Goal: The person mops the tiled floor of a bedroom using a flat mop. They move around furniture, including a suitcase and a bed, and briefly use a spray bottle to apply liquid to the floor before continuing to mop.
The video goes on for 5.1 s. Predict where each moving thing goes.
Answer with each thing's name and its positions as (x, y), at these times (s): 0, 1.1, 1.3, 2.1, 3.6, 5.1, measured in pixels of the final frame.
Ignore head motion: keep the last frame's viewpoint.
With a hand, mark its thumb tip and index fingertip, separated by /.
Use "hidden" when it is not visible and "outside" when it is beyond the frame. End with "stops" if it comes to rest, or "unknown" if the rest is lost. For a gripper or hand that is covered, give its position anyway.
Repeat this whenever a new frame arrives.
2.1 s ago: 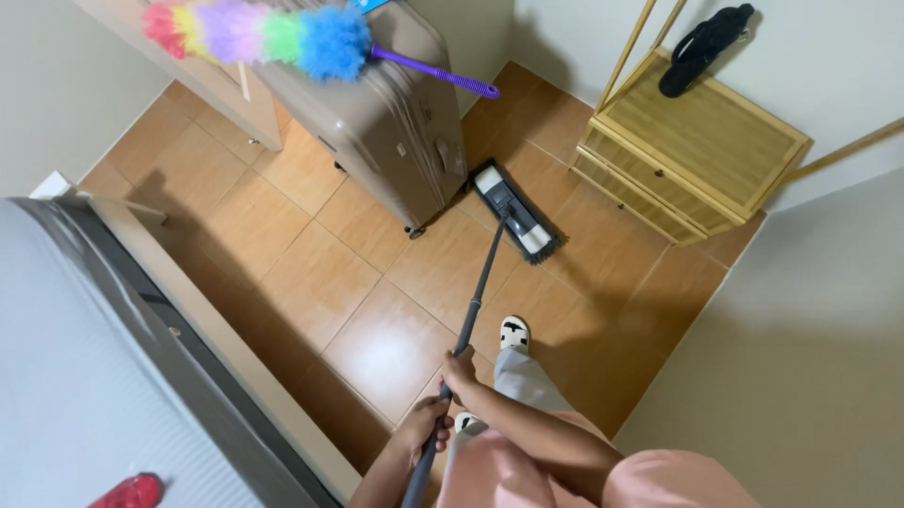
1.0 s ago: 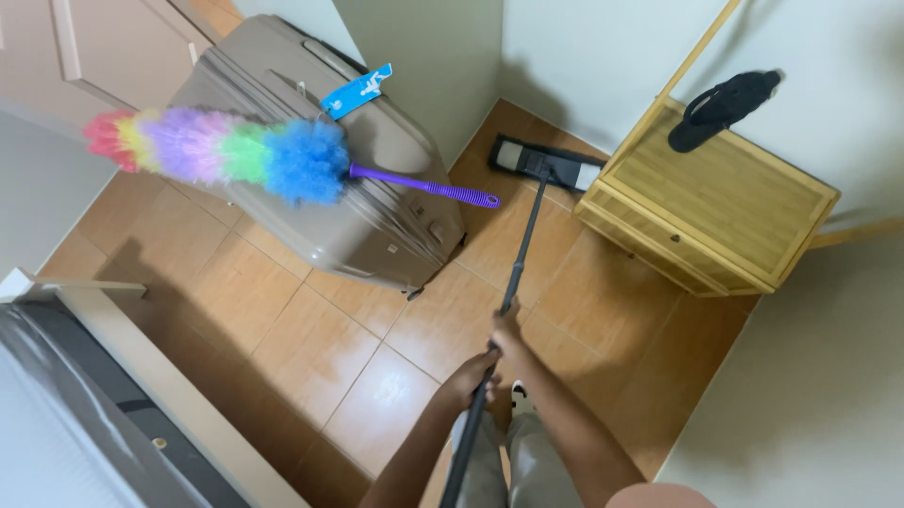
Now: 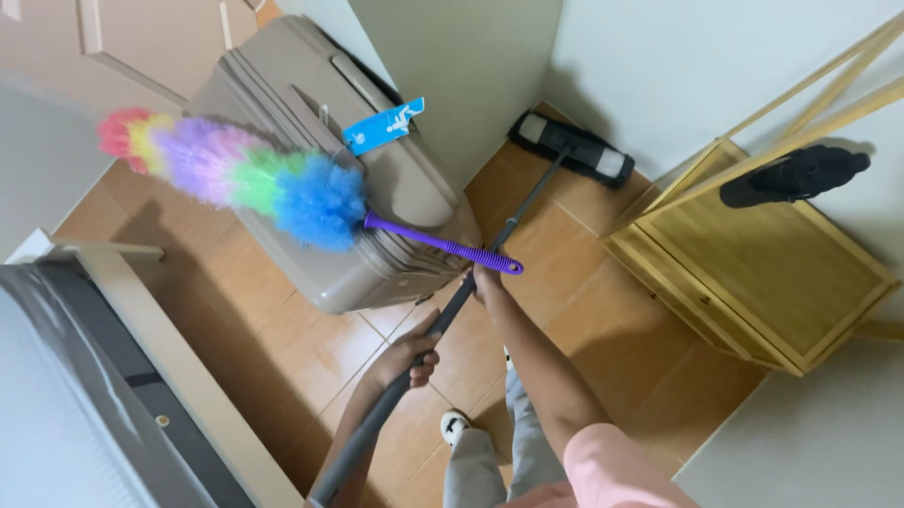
gray flat mop: (506, 230) (514, 241) (525, 263) (499, 243) (470, 378) outside
left hand: (436, 336)/(437, 311) (461, 370)/(458, 337) (463, 408)/(462, 368) (432, 379)/(431, 351) outside outside
right hand: (486, 245)/(487, 242) (493, 262)/(490, 268) (504, 296)/(510, 293) (476, 276)/(477, 280) (448, 414)/(471, 399) outside

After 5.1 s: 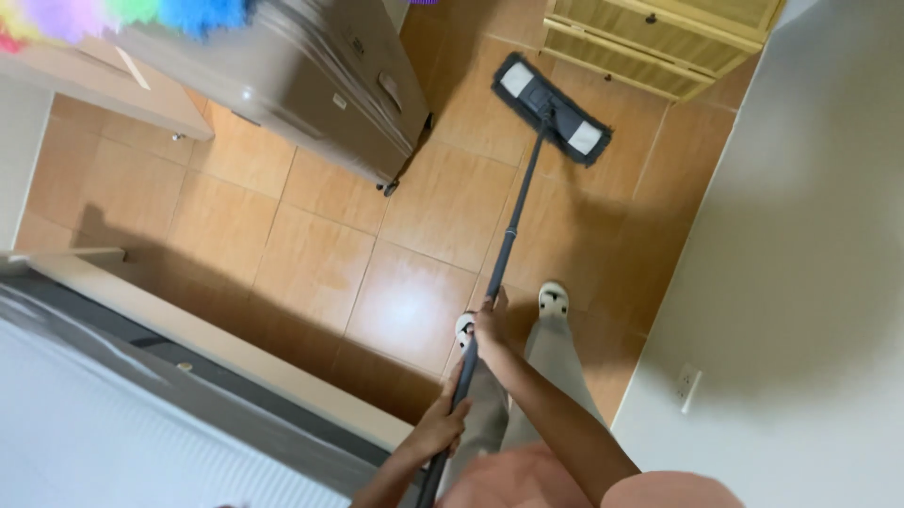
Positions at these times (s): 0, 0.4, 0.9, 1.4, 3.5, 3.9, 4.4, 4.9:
gray flat mop: (510, 233) (564, 220) (545, 230) (516, 255) (532, 283) (557, 252) (631, 276) (780, 310)
left hand: (470, 400)/(458, 360) (532, 386)/(521, 353) (504, 373)/(494, 366) (465, 370)/(460, 369) (454, 432)/(450, 416) (481, 409)/(479, 389) (499, 420)/(501, 384) (809, 425)/(797, 412)
right hand: (486, 297)/(497, 284) (538, 299)/(553, 279) (520, 292)/(532, 283) (487, 310)/(482, 314) (492, 341)/(486, 351) (532, 312)/(518, 324) (588, 300)/(564, 317) (748, 301)/(730, 314)

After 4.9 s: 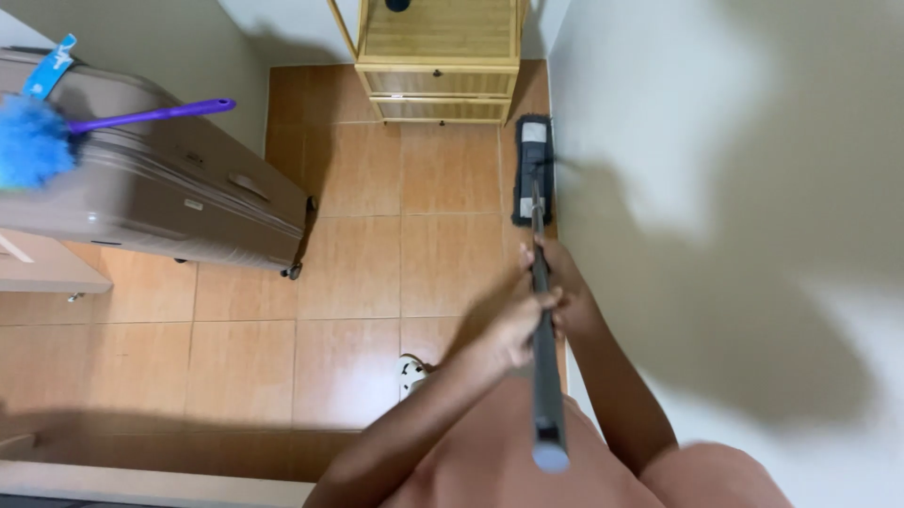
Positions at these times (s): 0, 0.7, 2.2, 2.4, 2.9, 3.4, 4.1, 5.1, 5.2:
gray flat mop: (538, 226) (584, 129) (550, 123) (557, 130) (556, 194) (553, 182) (565, 156) (377, 364) (349, 382)
left hand: (559, 290)/(570, 291) (628, 185)/(615, 177) (548, 177)/(537, 153) (568, 193)/(557, 179) (555, 293)/(540, 258) (564, 220)/(558, 209) (576, 229)/(560, 205) outside outside
right hand: (537, 233)/(528, 247) (587, 181)/(575, 182) (534, 155)/(529, 162) (550, 168)/(543, 174) (546, 239)/(533, 252) (561, 201)/(560, 198) (560, 200)/(552, 202) (373, 419)/(376, 410) (355, 444)/(370, 403)

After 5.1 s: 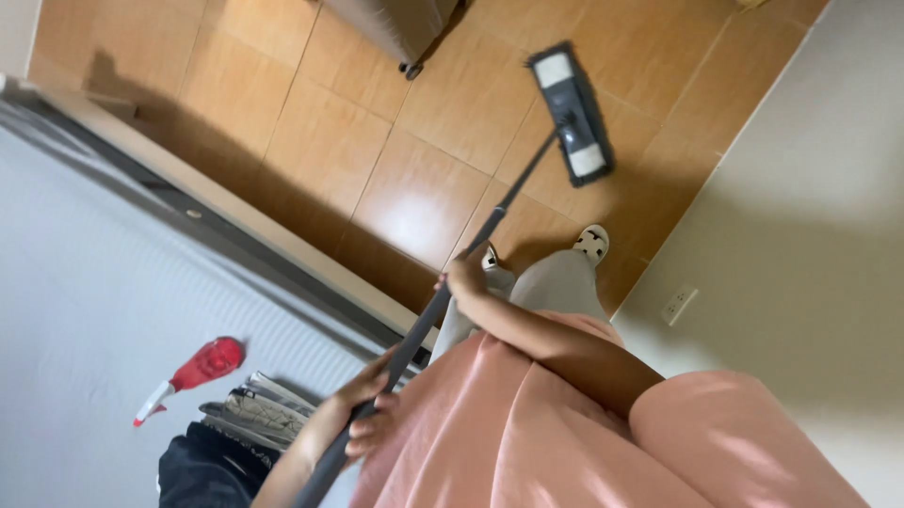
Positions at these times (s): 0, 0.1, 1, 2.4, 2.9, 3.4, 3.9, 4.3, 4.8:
gray flat mop: (500, 210) (463, 212) outside (499, 115) (442, 110) (237, 43) outside outside outside
taupe hard-shell suitcase: (403, 21) (403, 21) (403, 21) (403, 21) (403, 21) (403, 21) (403, 21) outside outside
left hand: (385, 384)/(403, 351) (371, 398)/(385, 370) (529, 37)/(525, 31) (449, 264)/(456, 242) (114, 203)/(225, 178) outside outside outside outside
right hand: (455, 257)/(460, 250) (433, 270)/(459, 241) outside (498, 160)/(497, 158) (418, 117)/(419, 94) (281, 80)/(301, 74) outside outside outside

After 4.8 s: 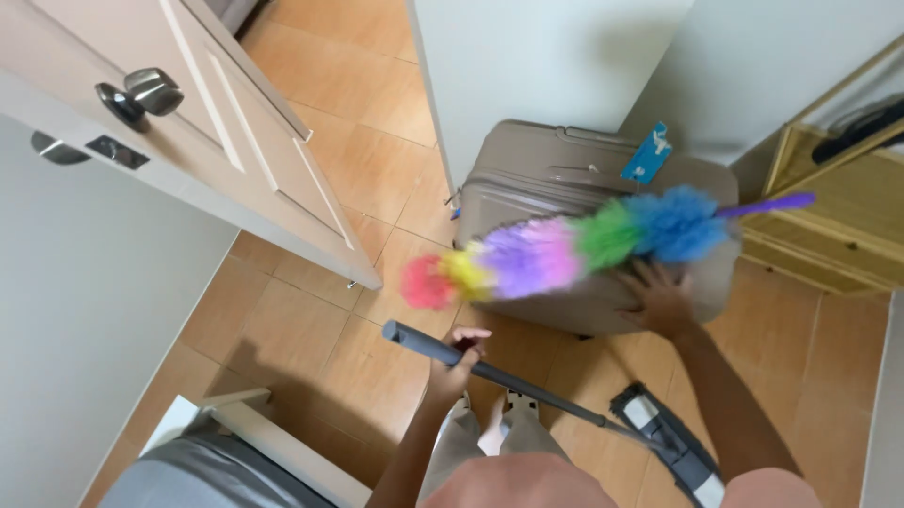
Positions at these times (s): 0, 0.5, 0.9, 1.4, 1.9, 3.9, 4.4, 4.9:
gray flat mop: (586, 415) (561, 393) (625, 360) (713, 334) (735, 280) (703, 227) (702, 224) (750, 258)
taupe hard-shell suitcase: (593, 226) (647, 237) (676, 216) (683, 162) (683, 114) (692, 102) (689, 114) (647, 124)
fluffy rainbow duster: (565, 254) (565, 254) (565, 254) (565, 254) (565, 254) outside (709, 75) (716, 69)
purple duster handle: (767, 206) (767, 206) (767, 206) (767, 206) (767, 206) (815, 132) (761, 479) (761, 479)
left hand: (475, 348)/(482, 333) (482, 331)/(488, 316) (558, 276)/(570, 266) (666, 234)/(686, 217) (704, 179)/(690, 129) (702, 178)/(682, 123) (705, 177)/(681, 127) (727, 169)/(709, 123)
right hand: (617, 314)/(615, 270) (556, 288)/(600, 263) (642, 315)/(666, 259) (708, 268)/(716, 211) (709, 190)/(720, 135) outside (739, 67)/(759, 40) (816, 101)/(824, 86)

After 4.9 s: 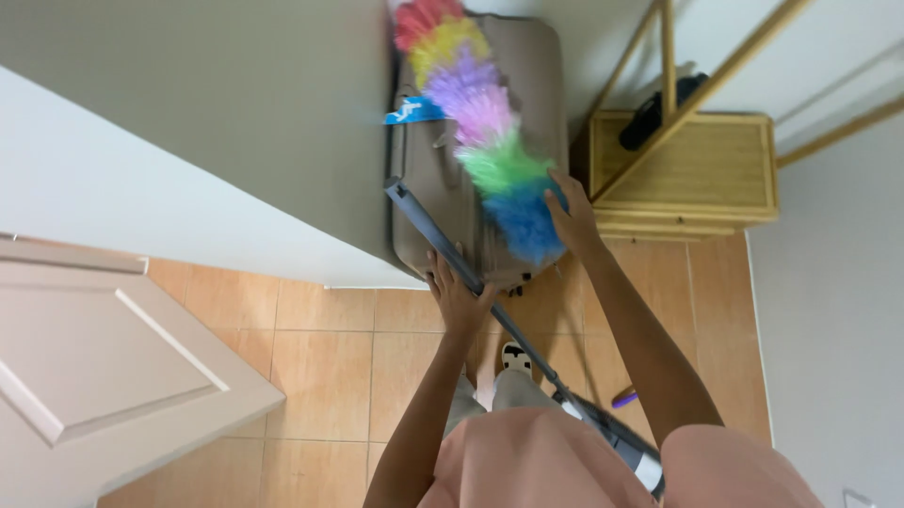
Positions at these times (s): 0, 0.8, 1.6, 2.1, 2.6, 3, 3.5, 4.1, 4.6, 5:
gray flat mop: (544, 367) (654, 461) outside outside outside outside outside outside outside outside
fluffy rainbow duster: (480, 127) (466, 104) (466, 104) hidden hidden hidden hidden hidden hidden hidden
purple duster handle: (624, 399) (624, 399) (624, 399) (624, 399) (624, 399) (624, 399) (686, 415) (739, 463) outside outside
left hand: (491, 285)/(455, 245) (711, 445)/(689, 452) outside outside outside outside/(794, 501) outside outside outside outside
right hand: (545, 194)/(550, 170) (638, 437)/(649, 444) outside outside outside (726, 471)/(749, 479) (665, 418)/(679, 425) (716, 478)/(721, 478) outside outside

